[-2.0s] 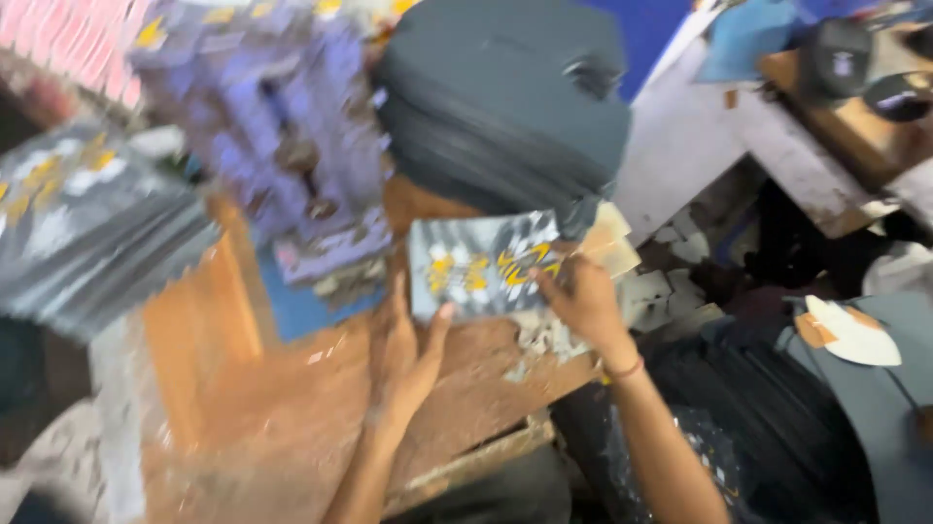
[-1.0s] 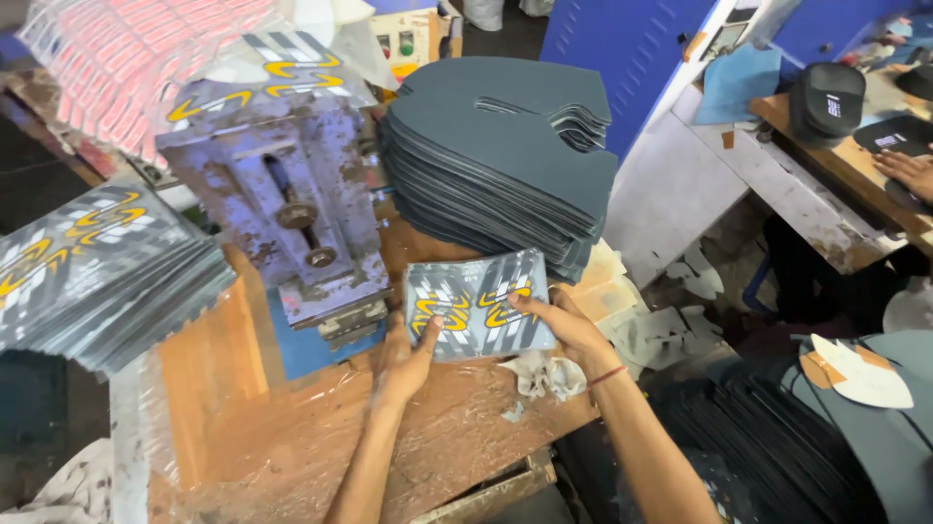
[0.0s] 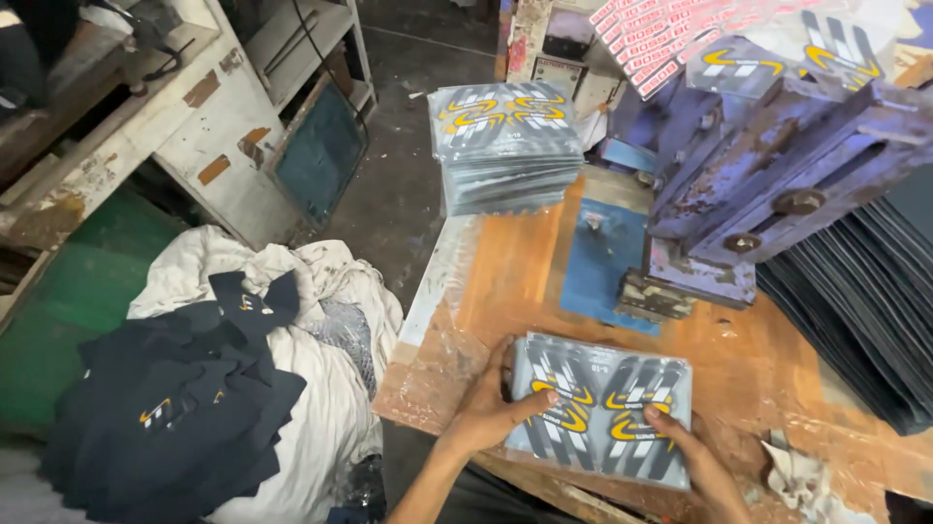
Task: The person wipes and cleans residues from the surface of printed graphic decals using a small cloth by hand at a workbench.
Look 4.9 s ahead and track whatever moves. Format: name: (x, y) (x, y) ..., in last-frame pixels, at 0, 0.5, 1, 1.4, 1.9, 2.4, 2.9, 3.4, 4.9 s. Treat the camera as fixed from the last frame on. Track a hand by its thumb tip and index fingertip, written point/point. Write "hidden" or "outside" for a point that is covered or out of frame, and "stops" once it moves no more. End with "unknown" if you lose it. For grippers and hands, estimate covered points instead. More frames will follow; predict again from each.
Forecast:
stack of printed decal sheets: (601, 410) (593, 408) (589, 408) (589, 405) (597, 410) (597, 407) (600, 406) (601, 412) (519, 93)
sheet of pink labels: hidden hidden outside outside (530, 118) (536, 138) stops
left hand: (551, 399)/(504, 336) (592, 156)/(556, 119) outside outside (484, 134)/(479, 121) (489, 149)/(446, 107) (482, 124)/(452, 93) (508, 295)/(499, 271) (490, 97)/(473, 100)
right hand: (651, 413)/(634, 409) (646, 418)/(635, 408) (648, 413)/(643, 389) (646, 411)/(641, 390) (651, 415)/(644, 401) (653, 414)/(648, 403) (658, 412)/(653, 404) (659, 417)/(650, 402) outside

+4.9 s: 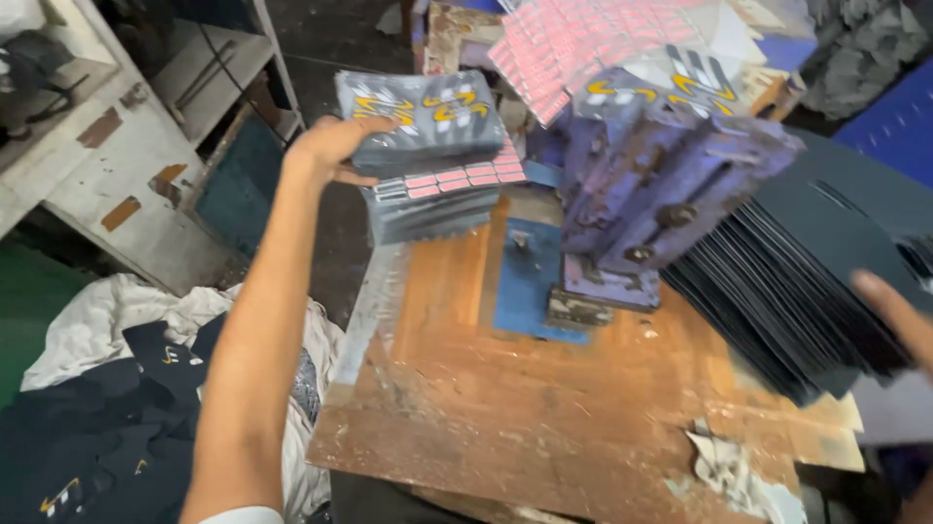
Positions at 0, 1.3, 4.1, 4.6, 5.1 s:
stack of printed decal sheets: (423, 121) (536, 497) (698, 378) stops
stack of printed decal sheets: hidden hidden (424, 137) (425, 126) (432, 230)
left hand: (392, 127)/(379, 130) outside/(505, 453) (414, 150)/(359, 155) (406, 135)/(357, 130) unknown
right hand: (856, 287)/(835, 320) (707, 466)/(615, 434) unknown

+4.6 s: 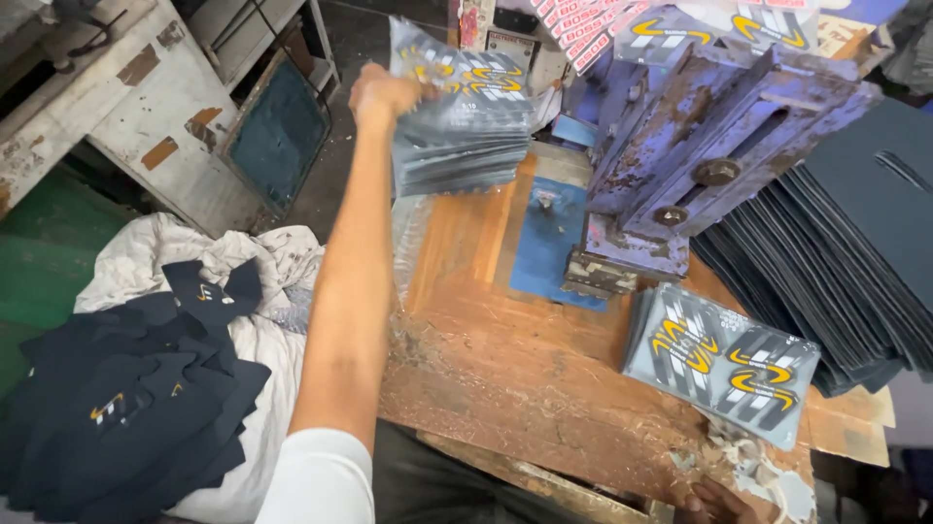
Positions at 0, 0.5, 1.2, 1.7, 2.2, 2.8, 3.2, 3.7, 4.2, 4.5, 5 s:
stack of printed decal sheets: (461, 80) (459, 191) (456, 380) (447, 386) (446, 395) stops
clear decal sheet with yellow and black print: hidden hidden (456, 383) (447, 390) (447, 405) (433, 402) (430, 416) (429, 413) (443, 404) stops

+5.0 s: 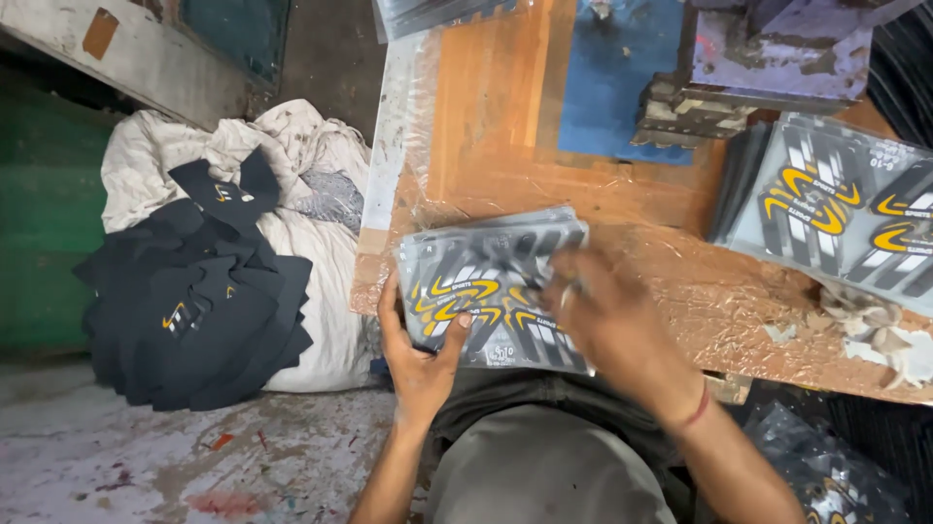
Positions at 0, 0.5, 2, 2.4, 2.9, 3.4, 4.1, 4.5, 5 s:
stack of printed decal sheets: (840, 211) (840, 211) (840, 211) (840, 211) (840, 211) (840, 211) (853, 211) (856, 220) (871, 223)
stack of printed decal sheets: (494, 288) (498, 282) (541, 290) (574, 266) (537, 263) (678, 357) (687, 350) stops
clear decal sheet with yellow and black print: (494, 301) (672, 408) hidden hidden hidden hidden hidden hidden hidden
left hand: (464, 315)/(401, 270) (441, 330)/(386, 260) (493, 320)/(467, 279) (551, 300)/(506, 230) (528, 290)/(490, 234) (672, 335)/(657, 302) (759, 280)/(708, 187) (798, 262)/(746, 187) (799, 247)/(726, 202)
right hand: (547, 313)/(557, 299) (764, 417)/(755, 400) (583, 313)/(630, 225) (629, 307)/(657, 261) (585, 301)/(628, 249) (747, 370)/(752, 347) outside outside/(905, 231) outside/(923, 207)

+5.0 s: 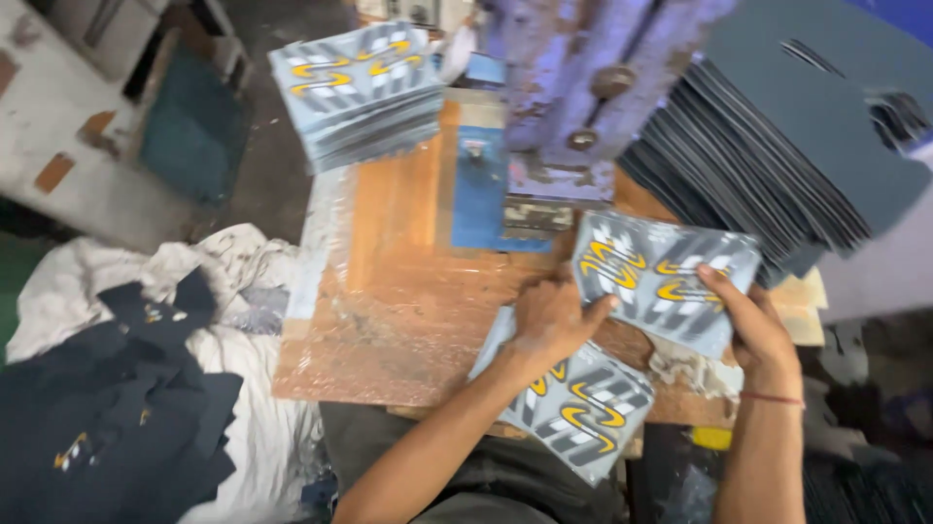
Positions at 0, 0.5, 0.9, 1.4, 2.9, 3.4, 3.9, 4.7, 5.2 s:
stack of printed decal sheets: (663, 281) (714, 299) (483, 299) (382, 202) stops
stack of printed decal sheets: (564, 396) (564, 396) (564, 396) (564, 396) (673, 290) (672, 290) (667, 289) (707, 302) (707, 302)
thin stack of printed decal sheets: hidden hidden hidden hidden (354, 71) (356, 66) (362, 64) (519, 398) (669, 291)
left hand: (615, 300)/(569, 274) (597, 284)/(559, 226) (336, 304)/(385, 274) (345, 197)/(316, 194) (367, 132)/(284, 119) (335, 89)/(273, 81) (322, 74)/(279, 62) (428, 427)/(426, 384) (632, 303)/(627, 257)
right hand: (706, 274)/(703, 270) (779, 294)/(774, 261) (551, 277)/(544, 260) (426, 193)/(438, 182) (712, 308)/(707, 309) (707, 309)/(704, 314) (703, 306)/(701, 311) (655, 452)/(626, 397) (735, 327)/(750, 325)

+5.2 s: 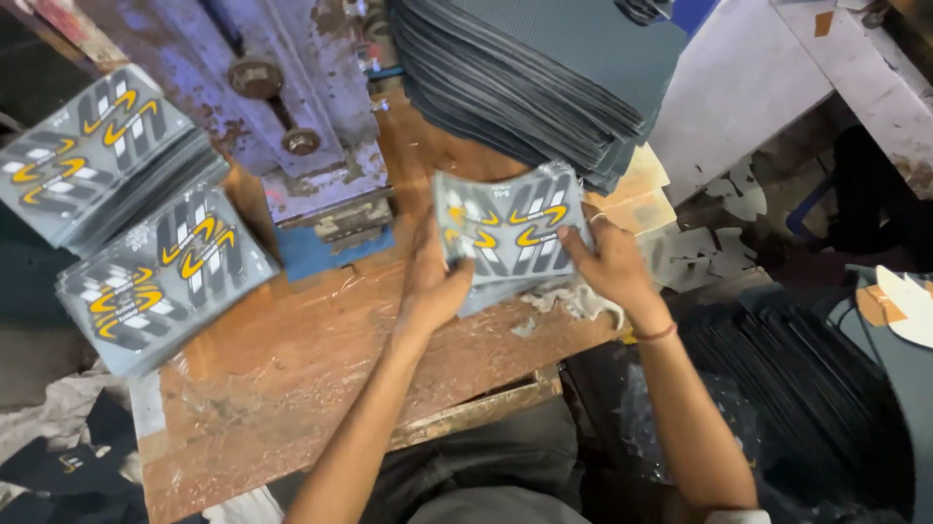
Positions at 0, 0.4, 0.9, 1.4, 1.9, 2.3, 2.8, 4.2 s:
thin stack of printed decal sheets: (510, 223) (504, 234) (495, 252) (491, 245) stops
small white cloth: (571, 303) (571, 303) (571, 303) (623, 303) (558, 248) (558, 343) (512, 227) (580, 259)
left hand: (466, 255)/(447, 212) (518, 327)/(446, 220) (476, 313)/(440, 251) (488, 316)/(431, 255) (486, 218)/(465, 191) (487, 223)/(475, 201) (475, 235)/(468, 195) (452, 269)/(426, 220)
right hand: (567, 235)/(585, 226) (548, 225)/(574, 192) (546, 295)/(586, 240) (625, 299)/(641, 273) (563, 257)/(546, 236) (568, 330)/(553, 322) (514, 231)/(505, 228) (570, 261)/(560, 234)

